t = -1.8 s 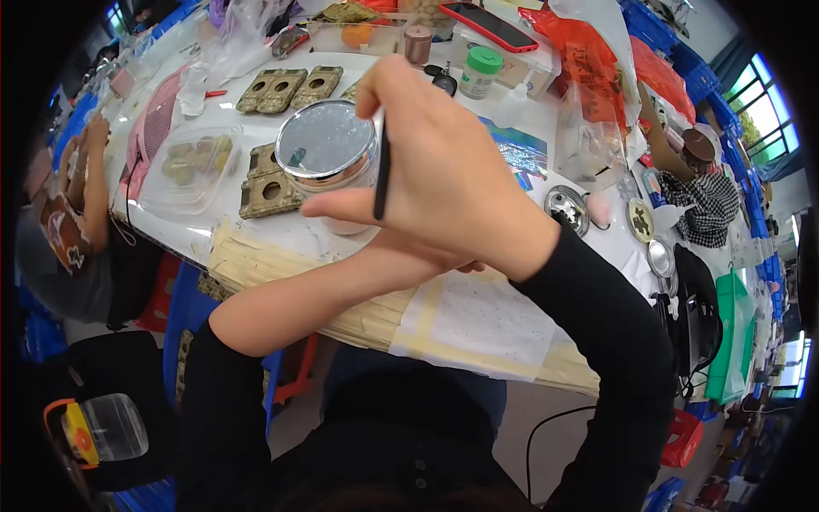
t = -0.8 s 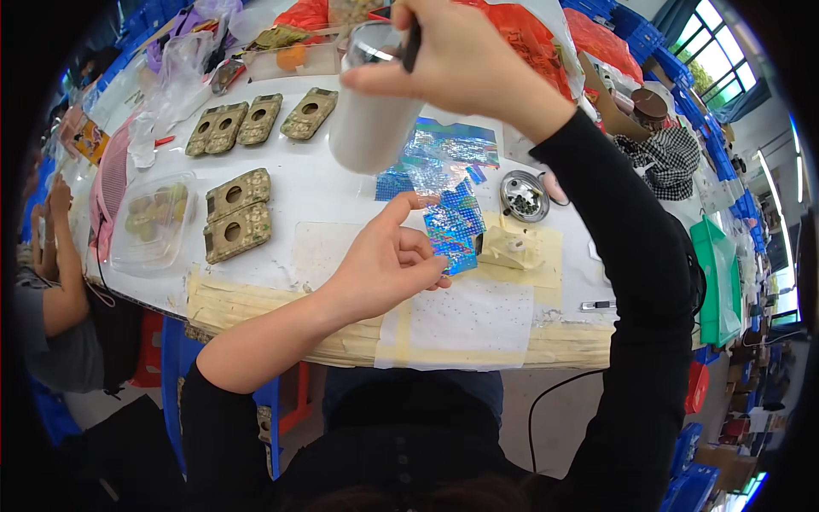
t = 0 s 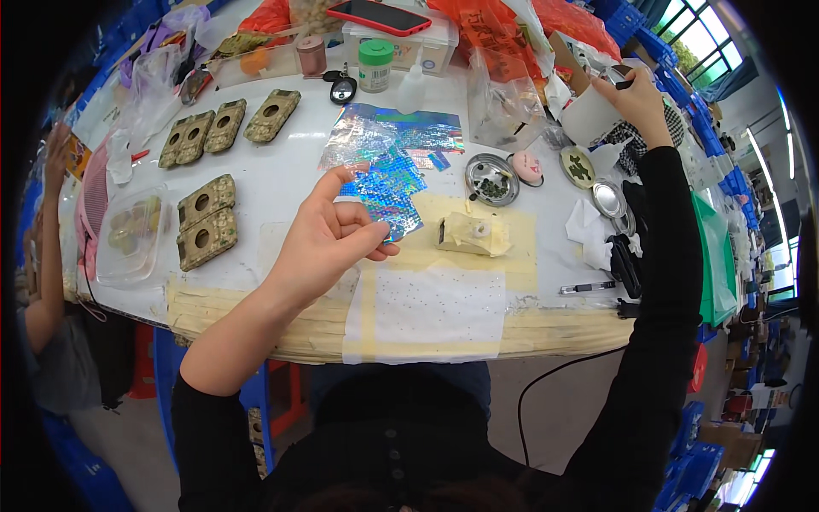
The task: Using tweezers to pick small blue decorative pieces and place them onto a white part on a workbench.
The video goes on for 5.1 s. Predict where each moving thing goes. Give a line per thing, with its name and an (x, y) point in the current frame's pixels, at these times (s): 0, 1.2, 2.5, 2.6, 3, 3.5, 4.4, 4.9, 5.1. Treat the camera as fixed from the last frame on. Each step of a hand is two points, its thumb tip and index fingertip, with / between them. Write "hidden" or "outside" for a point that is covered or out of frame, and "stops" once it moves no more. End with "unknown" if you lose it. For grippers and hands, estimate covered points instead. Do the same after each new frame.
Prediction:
white mug with shiny lid: (595, 110) (588, 109) (565, 110) stops
black tweezers: (623, 84) (609, 80) (462, 310) (464, 315) (471, 311) (472, 311) (476, 318) stops
blue holographic sticker sheet: (389, 196) (385, 192) (401, 219) (402, 218) (406, 213) (405, 214) (416, 225) stops
left hand: (385, 224)/(369, 176) (381, 221)/(364, 173) (401, 254)/(389, 182) (402, 255)/(389, 182) (403, 258)/(393, 184) (401, 260)/(393, 184) (404, 273)/(406, 199) stops
right hand: (595, 82)/(627, 77) (586, 74)/(621, 80) (422, 363)/(435, 284) (419, 354)/(433, 290) (419, 330)/(434, 288) (419, 331)/(434, 288) (424, 329)/(437, 300) stops

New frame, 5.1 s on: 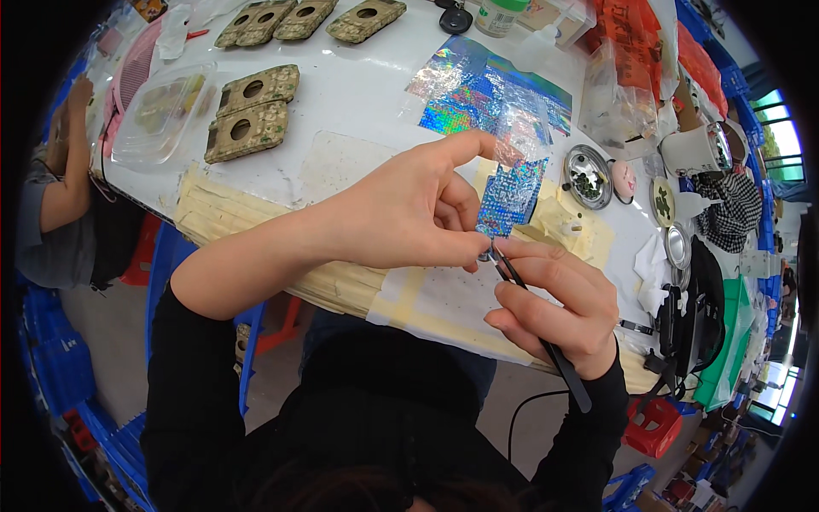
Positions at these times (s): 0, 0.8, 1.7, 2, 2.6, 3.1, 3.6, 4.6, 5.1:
black tweezers: (543, 330) (555, 335) (551, 311) (547, 312) (558, 308) (571, 305) (598, 335) (570, 340) (542, 320)
blue holographic sticker sheet: (511, 198) (513, 209) (496, 166) (504, 165) (506, 172) (511, 172) (490, 104) (443, 265) (459, 264)
left hand: (483, 246)/(510, 166) (489, 251)/(515, 174) (487, 209)/(496, 162) (488, 217)/(498, 154) (490, 225)/(498, 150) (492, 219)/(504, 157) (481, 147)/(498, 123) (479, 235)/(498, 194) (484, 230)/(502, 171)
right hand: (480, 312)/(510, 296) (488, 324)/(517, 303) (480, 329)/(519, 271) (478, 317)/(513, 268) (487, 324)/(517, 267) (514, 342)/(529, 266) (566, 406)/(578, 288) (500, 378)/(533, 294) (470, 327)/(508, 273)

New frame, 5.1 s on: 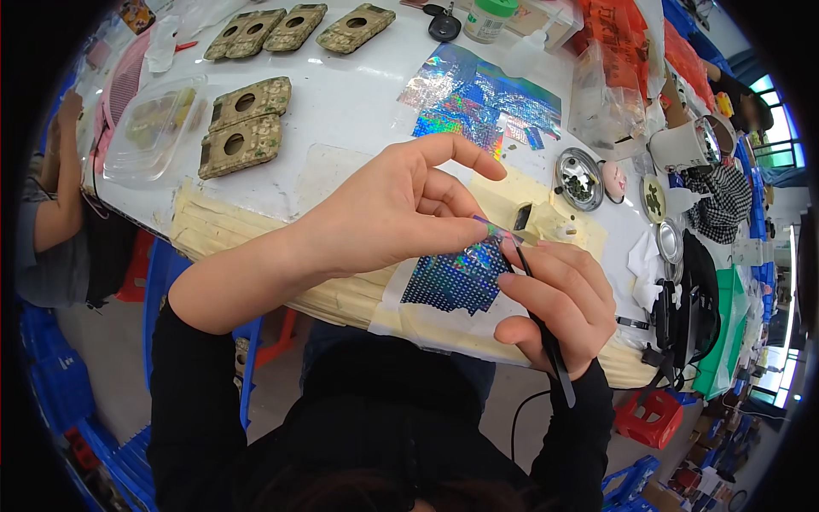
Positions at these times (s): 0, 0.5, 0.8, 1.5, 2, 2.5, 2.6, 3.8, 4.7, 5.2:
black tweezers: (541, 323) (540, 324) (540, 322) (540, 322) (542, 330) (549, 329) (552, 328) (558, 343) (559, 344) (525, 343)
blue holographic sticker sheet: (458, 273) (462, 277) (461, 277) (461, 277) (473, 282) (474, 282) (471, 277) (454, 286) (454, 285) (448, 244)
left hand: (482, 238)/(496, 179) (484, 241)/(496, 180) (483, 241)/(496, 180) (479, 241)/(493, 178) (490, 235)/(496, 174) (490, 236)/(498, 175) (488, 235)/(495, 172) (483, 243)/(490, 172) (487, 244)/(491, 174) (472, 196)/(478, 132)
right hand: (472, 334)/(507, 279) (470, 329)/(506, 276) (470, 325)/(506, 277) (470, 315)/(504, 276) (472, 332)/(508, 277) (478, 342)/(510, 277) (483, 347)/(518, 277) (492, 303)/(504, 272) (492, 304)/(505, 276) (487, 319)/(497, 288)

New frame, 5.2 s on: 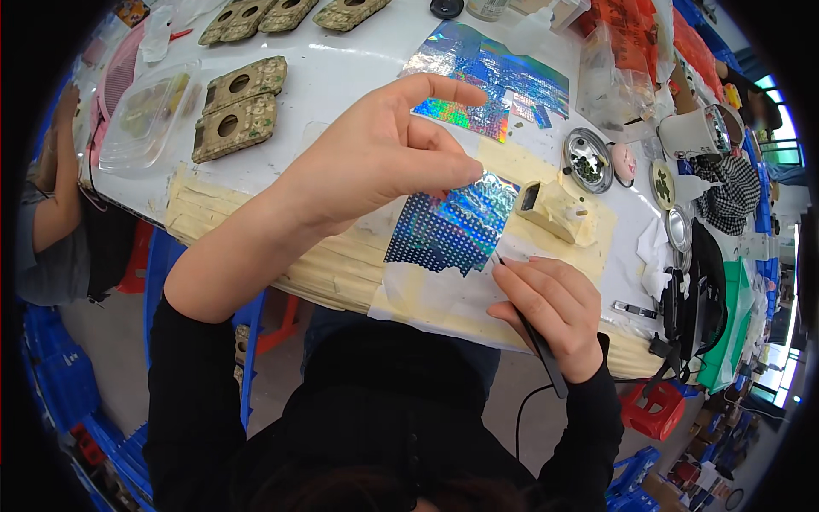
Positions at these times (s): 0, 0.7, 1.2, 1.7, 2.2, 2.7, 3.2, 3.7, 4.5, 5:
black tweezers: (532, 330) (523, 327) (525, 319) (590, 335) (570, 300) (566, 302) (551, 304) (560, 306) (554, 305) (554, 311)
blue holographic sticker sheet: (452, 224) (450, 216) (449, 214) (448, 236) (448, 247) (463, 247) (461, 248) (461, 249) (461, 251) (466, 255)
left hand: (477, 172)/(483, 107) (477, 160)/(477, 95) (473, 157)/(474, 92) (475, 187)/(484, 120) (485, 200)/(491, 128) (490, 206)/(493, 131) (488, 204)/(493, 134) (491, 206)/(494, 135) (488, 212)/(493, 136) (489, 205)/(494, 142)
right hand: (492, 305)/(503, 272) (489, 294)/(496, 270) (490, 301)/(506, 279) (525, 313)/(555, 280) (498, 282)/(517, 246) (503, 275)/(520, 249) (493, 278)/(511, 251) (507, 272)/(521, 250) (509, 264)/(516, 247) (503, 269)/(517, 250)

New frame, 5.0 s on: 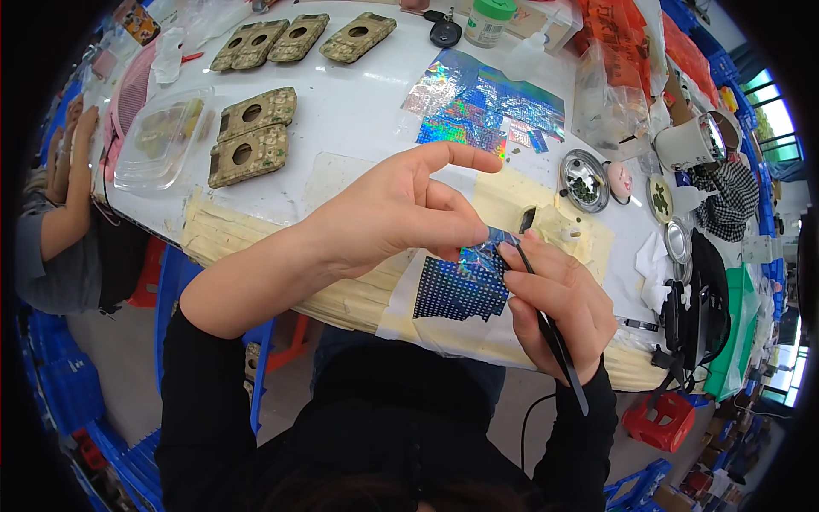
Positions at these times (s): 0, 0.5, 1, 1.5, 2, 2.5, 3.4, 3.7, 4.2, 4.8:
black tweezers: (548, 328) (567, 324) (573, 316) (566, 325) (566, 319) (570, 325) (576, 326) (577, 327) (537, 335) (511, 330)
blue holographic sticker sheet: (466, 278) (469, 282) (468, 283) (466, 281) (467, 283) (462, 283) (460, 286) (459, 283) (441, 201) (446, 208)
left hand: (485, 232)/(491, 170) (487, 234)/(495, 172) (489, 237)/(497, 170) (488, 236)/(496, 173) (488, 238)/(495, 172) (487, 243)/(495, 169) (487, 246)/(496, 171) (487, 244)/(495, 170) (450, 149)/(454, 93) (459, 156)/(458, 98)
right hand: (500, 290)/(512, 272) (503, 298)/(522, 271) (517, 297)/(526, 272) (501, 303)/(521, 273) (501, 305)/(523, 272) (509, 330)/(527, 270) (505, 315)/(514, 271) (508, 319)/(517, 272) (496, 311)/(505, 287) (493, 301)/(494, 288)

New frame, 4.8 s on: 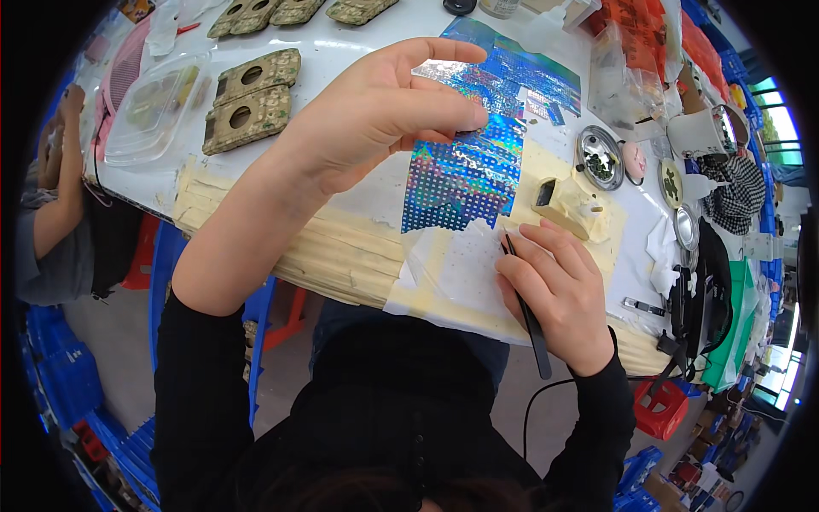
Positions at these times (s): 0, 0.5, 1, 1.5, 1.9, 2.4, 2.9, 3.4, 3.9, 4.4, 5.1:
black tweezers: (527, 307) (605, 312) (577, 288) (574, 287) (574, 286) (572, 286) (580, 292) (582, 292) (596, 285) (590, 313) (585, 312)
blue holographic sticker sheet: (466, 174) (471, 220) (476, 236) (478, 237) (477, 240) (475, 242) (483, 249) (485, 249) (487, 254) (479, 246) (479, 248)
left hand: (486, 117)/(480, 60) (498, 170)/(507, 99) (504, 196)/(512, 118) (503, 196)/(513, 117) (502, 199)/(513, 115) (501, 203)/(516, 111) (509, 200)/(518, 120) stops
right hand: (508, 276)/(511, 263) (547, 273)/(565, 258) (519, 251)/(534, 232) (521, 247)/(533, 230) (522, 247)/(535, 233) (521, 246)/(534, 232) (523, 253)/(539, 234) (521, 255)/(541, 236) (531, 256)/(547, 235) (518, 283)/(541, 230) (513, 274)/(529, 231)

